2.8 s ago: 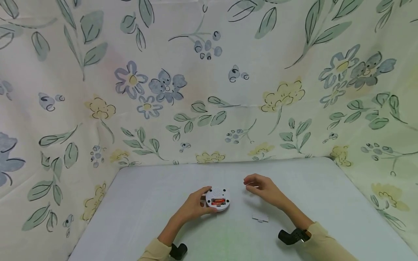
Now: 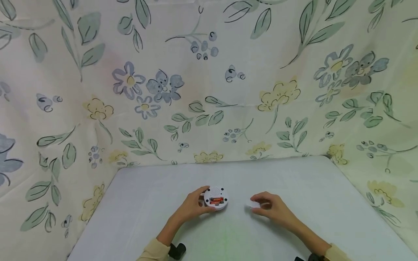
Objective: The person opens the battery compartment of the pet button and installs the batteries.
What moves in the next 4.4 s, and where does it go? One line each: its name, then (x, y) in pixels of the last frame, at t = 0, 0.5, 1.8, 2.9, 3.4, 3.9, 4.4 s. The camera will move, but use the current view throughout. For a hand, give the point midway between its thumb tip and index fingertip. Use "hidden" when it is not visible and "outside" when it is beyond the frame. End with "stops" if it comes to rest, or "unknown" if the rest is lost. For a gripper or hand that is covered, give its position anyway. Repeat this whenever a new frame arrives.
white battery cover: (253, 204) (240, 203) (218, 201) stops
right hand: (252, 207) (238, 205) (216, 204) (217, 194) stops

